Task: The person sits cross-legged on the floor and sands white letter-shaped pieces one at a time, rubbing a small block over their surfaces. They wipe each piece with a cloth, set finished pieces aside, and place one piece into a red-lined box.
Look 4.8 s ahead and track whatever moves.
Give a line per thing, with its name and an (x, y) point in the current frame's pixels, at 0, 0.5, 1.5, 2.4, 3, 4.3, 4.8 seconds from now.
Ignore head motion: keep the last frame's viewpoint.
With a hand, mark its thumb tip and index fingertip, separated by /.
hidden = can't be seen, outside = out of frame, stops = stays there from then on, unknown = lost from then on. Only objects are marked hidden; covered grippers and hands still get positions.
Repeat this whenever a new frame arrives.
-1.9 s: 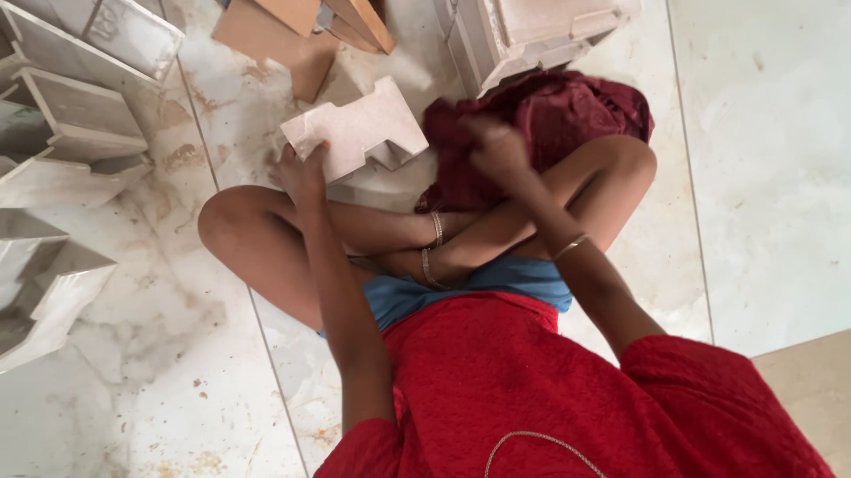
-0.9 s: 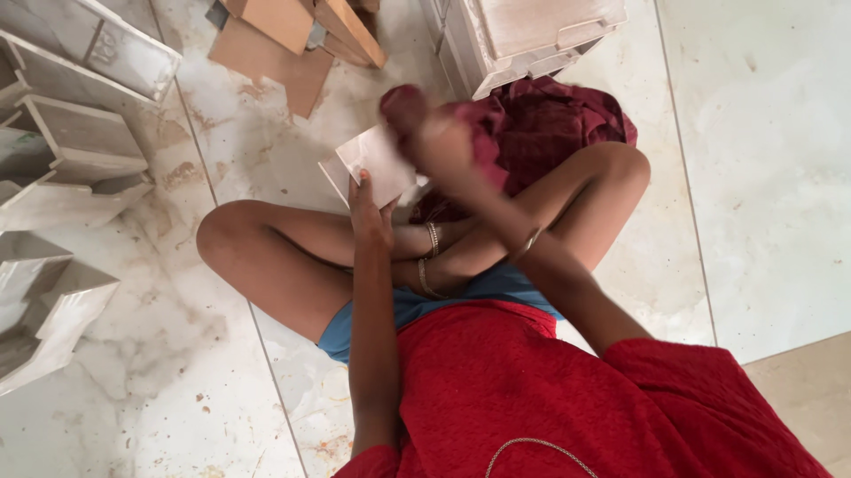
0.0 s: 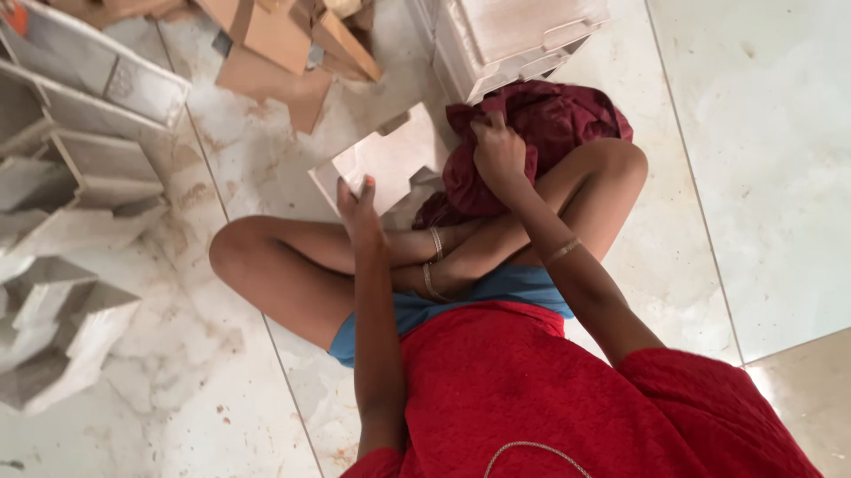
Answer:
maroon cloth: (545, 130) (540, 136) (521, 132) (524, 124) (493, 133) (461, 133) (262, 126)
white notched holder: (379, 162) (385, 186) (407, 183) (412, 160) (406, 126) stops
white notched holder: (86, 193) (86, 193) (86, 193) (86, 193) (86, 193) (180, 158) (103, 150)
left hand: (373, 177)/(364, 167) (404, 248)/(390, 216) (413, 217)/(404, 199) (429, 186)/(423, 163) (254, 190)/(171, 160) (210, 162)/(198, 171) (27, 320)/outside
right hand: (483, 136)/(471, 125) (487, 144)/(487, 107) (445, 117)/(427, 87) (457, 120)/(446, 110) (442, 168)/(421, 154) (415, 197)/(409, 157) (114, 91)/outside

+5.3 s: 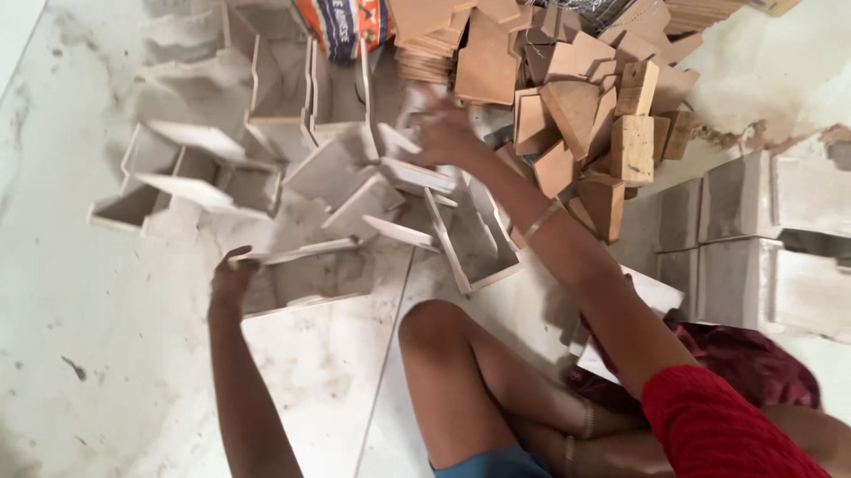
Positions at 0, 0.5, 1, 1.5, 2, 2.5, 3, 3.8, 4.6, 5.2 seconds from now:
white notched holder: (306, 279) (323, 295) stops
white notched holder: (419, 157) (463, 168) (466, 155) stops
white notched holder: (348, 193) (348, 193) (349, 181) (369, 184) (375, 188) (375, 189) (382, 191) (382, 189) (388, 203) (408, 206)
white notched holder: (213, 173) (213, 173) (225, 166) (290, 226) stops
white notched holder: (136, 193) (136, 193) (136, 193) (136, 193) (136, 193) (152, 182) (247, 193) (223, 202) stops
white notched holder: (279, 100) (279, 100) (279, 100) (279, 100) (324, 121) (336, 153) stops
white notched holder: (340, 96) (340, 96) (340, 96) (340, 96) (382, 105) (402, 110) stops
white notched holder: (197, 53) (197, 53) (197, 53) (197, 53) (197, 53) (197, 53) (197, 53) (201, 49) (246, 114) (246, 114)
left hand: (259, 257)/(252, 241) (196, 239)/(104, 256) (219, 159)/(211, 146) (283, 126)/(215, 93) (398, 143)/(374, 155) (193, 185)/(111, 157) (253, 183)/(252, 198) (282, 96)/(232, 33) (288, 36)/(269, 12) (283, 16)/(294, 22)
right hand: (408, 162)/(410, 127) (456, 154)/(440, 100) (427, 195)/(410, 134) (422, 191)/(398, 140) (410, 192)/(393, 146) (408, 192)/(393, 144) (411, 192)/(392, 144) (416, 206)/(395, 153) (424, 218)/(401, 168) (431, 232)/(405, 181)

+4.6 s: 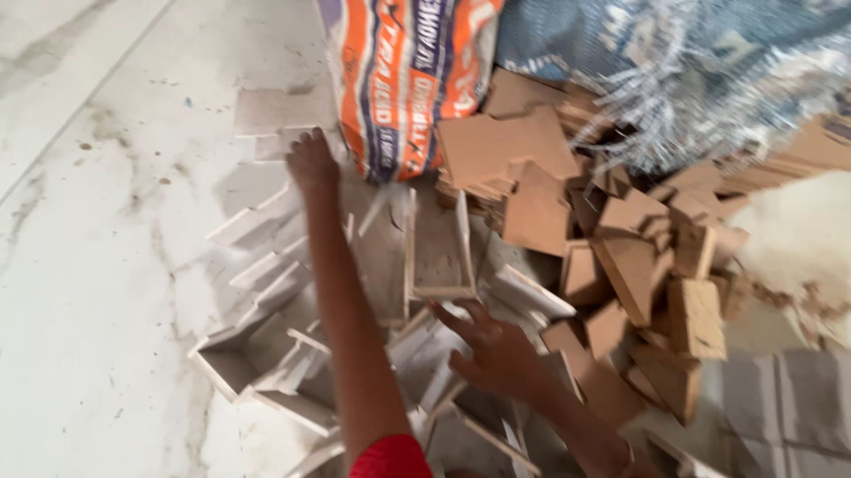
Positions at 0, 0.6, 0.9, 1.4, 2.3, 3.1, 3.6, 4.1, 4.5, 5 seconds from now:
white notched holder: (425, 361) (445, 360) (434, 361) (427, 358) stops
white notched holder: (282, 119) (283, 131) (290, 170) (349, 207) (356, 190) stops
left hand: (326, 146)/(312, 124) (325, 128)/(334, 134) (336, 169)/(326, 180) (381, 225)/(361, 221) (595, 477)/(614, 426) (604, 451)/(593, 437) (589, 455)/(582, 430) outside/(598, 440) outside/(594, 436) (593, 473)/(584, 439)
right hand: (453, 356)/(433, 300) (461, 376)/(436, 316) (444, 345)/(423, 290) (441, 313)/(437, 269) (640, 461)/(656, 419) (673, 429)/(673, 382) (661, 439)/(648, 410) (672, 428)/(661, 404) (624, 452)/(608, 428) (653, 439)/(665, 419)

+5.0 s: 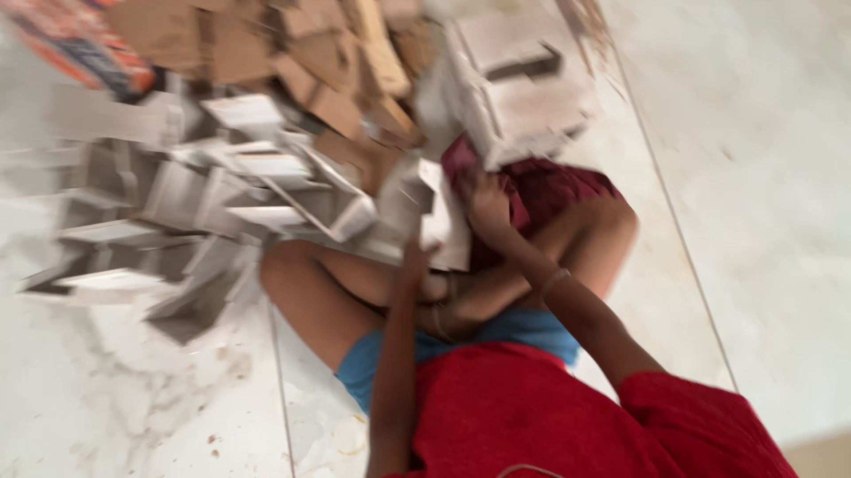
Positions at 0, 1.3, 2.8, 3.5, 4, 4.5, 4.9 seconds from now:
maroon cloth: (539, 193) (519, 190) (502, 205) (538, 200) (515, 197) stops
white notched holder: (436, 215) (395, 226) (382, 246) (449, 241) (423, 232) (417, 228) (430, 214)
left hand: (443, 239)/(434, 223) (391, 236)/(393, 230) (395, 260)/(394, 252) (433, 295)/(449, 274) (439, 267)/(410, 216) (393, 228)/(380, 217) (371, 223)/(357, 209)
right hand: (463, 191)/(463, 172) (489, 185)/(486, 164) (433, 248)/(426, 232) (503, 224)/(504, 203) (477, 239)/(477, 190) (413, 271)/(462, 208) (433, 259)/(448, 175)

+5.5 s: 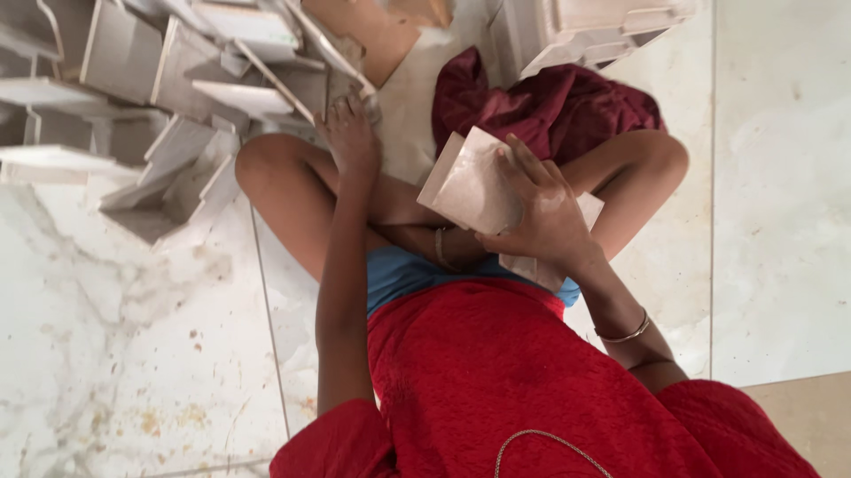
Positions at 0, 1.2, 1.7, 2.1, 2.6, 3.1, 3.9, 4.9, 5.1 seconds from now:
white notched holder: (503, 202) (542, 215) (531, 219) (530, 210) (508, 165) (471, 141) (400, 80) outside outside
white notched holder: (312, 73) (423, 224) (435, 229) (415, 241) (393, 226) (423, 120) (383, 85) outside outside
left hand: (369, 117)/(352, 90) (366, 141)/(393, 168) (376, 135)/(438, 144) (348, 161)/(412, 177) (307, 201)/(373, 177) (325, 156)/(332, 142) (334, 131)/(324, 126) outside outside
right hand: (486, 238)/(504, 151) (527, 261)/(538, 185) (529, 277)/(500, 200) (530, 297)/(484, 209) (624, 197)/(575, 154) (523, 134)/(508, 118) (388, 129)/(450, 72) outside outside

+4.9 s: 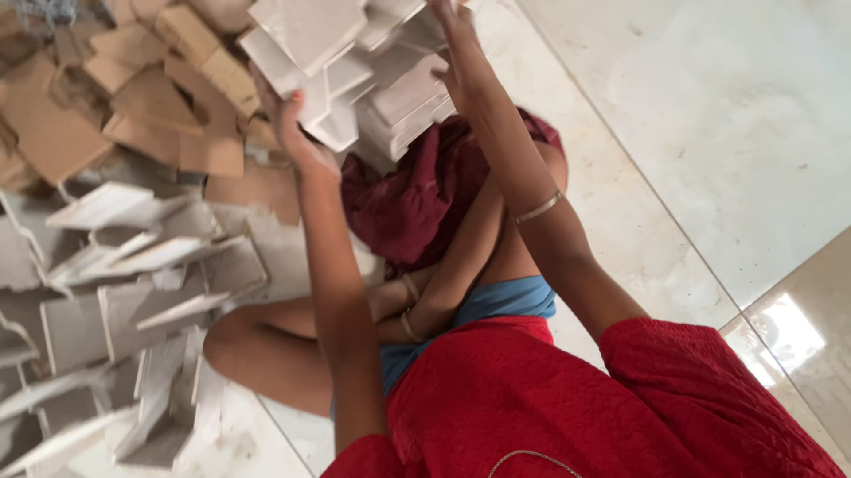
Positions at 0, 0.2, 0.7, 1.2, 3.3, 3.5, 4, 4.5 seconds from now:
maroon cloth: (419, 193) (419, 193) (419, 193) (419, 193) hidden (469, 115) (478, 118) (448, 149)
white notched holder: (346, 37) (339, 11) outside outside hidden hidden hidden hidden
white notched holder: (312, 86) (304, 52) (321, 10) (324, 24) hidden hidden hidden hidden
left hand: (303, 99)/(257, 60) (291, 53)/(243, 14) (290, 4)/outside (307, 8)/outside (496, 186)/(492, 158) (518, 236)/(507, 192) (530, 244)/(517, 202) (529, 174)/(515, 163)
right hand: (444, 2)/(455, 1) outside outside outside unknown

